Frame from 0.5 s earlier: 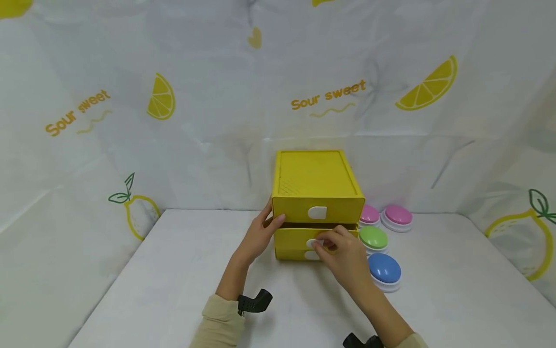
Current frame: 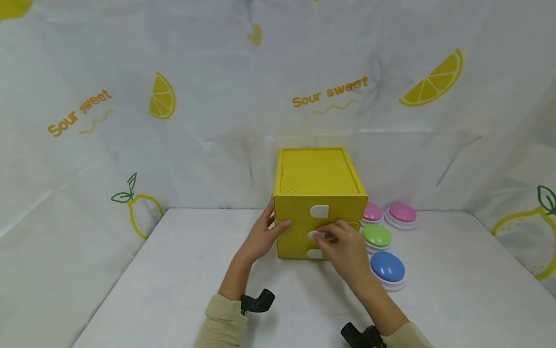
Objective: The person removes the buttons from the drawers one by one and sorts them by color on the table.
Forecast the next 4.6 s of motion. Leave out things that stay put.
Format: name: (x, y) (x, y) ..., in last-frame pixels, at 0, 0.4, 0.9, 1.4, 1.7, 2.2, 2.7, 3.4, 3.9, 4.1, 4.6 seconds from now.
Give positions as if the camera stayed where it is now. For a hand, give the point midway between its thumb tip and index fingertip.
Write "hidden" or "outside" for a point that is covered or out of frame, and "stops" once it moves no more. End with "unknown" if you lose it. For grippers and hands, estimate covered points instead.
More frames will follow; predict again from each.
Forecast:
yellow drawer with white handle: (314, 251) (314, 251) (315, 251) (315, 251) (315, 254) (316, 261) (316, 267) (319, 276) stops
right hand: (323, 238) (328, 246) (324, 253) (322, 254) (322, 260) (323, 272) (324, 282) (332, 303) (334, 298) (337, 276) (333, 253)

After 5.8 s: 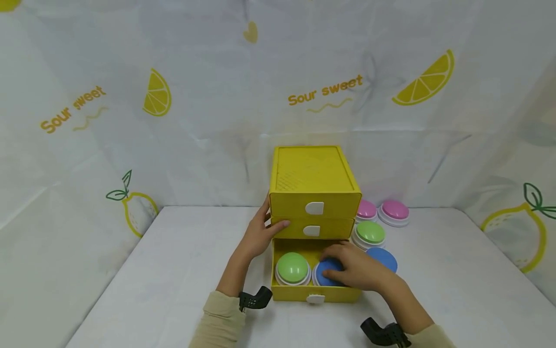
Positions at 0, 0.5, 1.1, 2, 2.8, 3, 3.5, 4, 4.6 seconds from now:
blue button with white base: (330, 272) (324, 270) (328, 268) (334, 263) (384, 249) (401, 246) (423, 254) (425, 262) (424, 264)
right hand: (327, 269) (328, 269) (329, 269) (336, 257) (387, 235) (406, 232) (428, 238) (429, 247) (430, 249)

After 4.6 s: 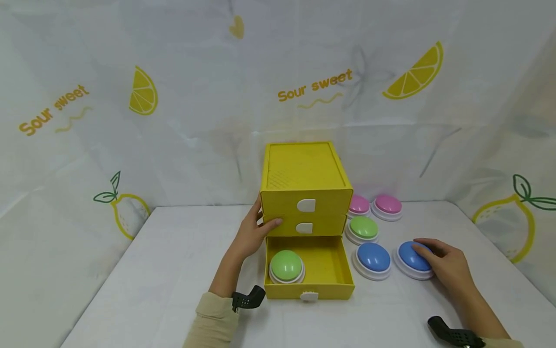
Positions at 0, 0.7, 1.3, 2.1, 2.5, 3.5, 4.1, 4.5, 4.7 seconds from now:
right hand: (422, 243) (421, 247) (422, 245) (380, 235) (346, 230) (305, 239) (293, 254) (291, 260) (290, 261)

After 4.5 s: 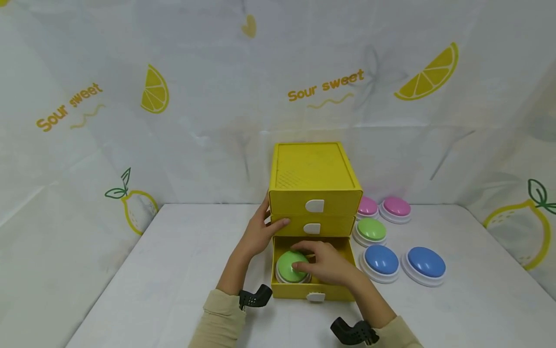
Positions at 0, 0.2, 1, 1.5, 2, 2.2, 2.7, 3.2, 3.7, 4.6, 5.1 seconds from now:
green button with white base: (294, 267) (293, 271) (289, 270) (290, 270) (290, 268) (294, 266) (316, 254) (359, 241) (398, 225) (406, 227) (405, 230)
right hand: (298, 260) (297, 261) (293, 260) (288, 267) (289, 265) (293, 259) (318, 246) (364, 230) (406, 212) (419, 215) (419, 221)

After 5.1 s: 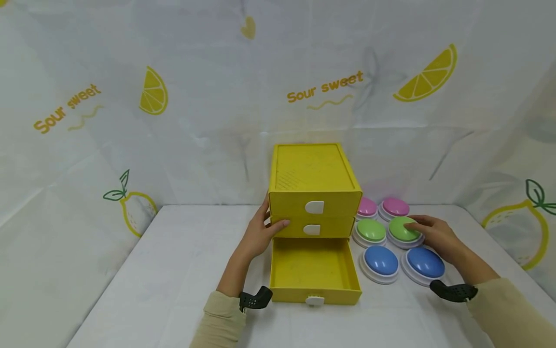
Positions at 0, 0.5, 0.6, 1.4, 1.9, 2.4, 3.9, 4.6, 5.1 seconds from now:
yellow drawer with white handle: (314, 273) (314, 273) (314, 273) (314, 273) (314, 273) (314, 273) (313, 268) (312, 258) (311, 249)
right hand: (419, 221) (420, 225) (420, 225) (394, 226) (362, 264) (343, 299) (326, 296) (323, 270) (323, 255)

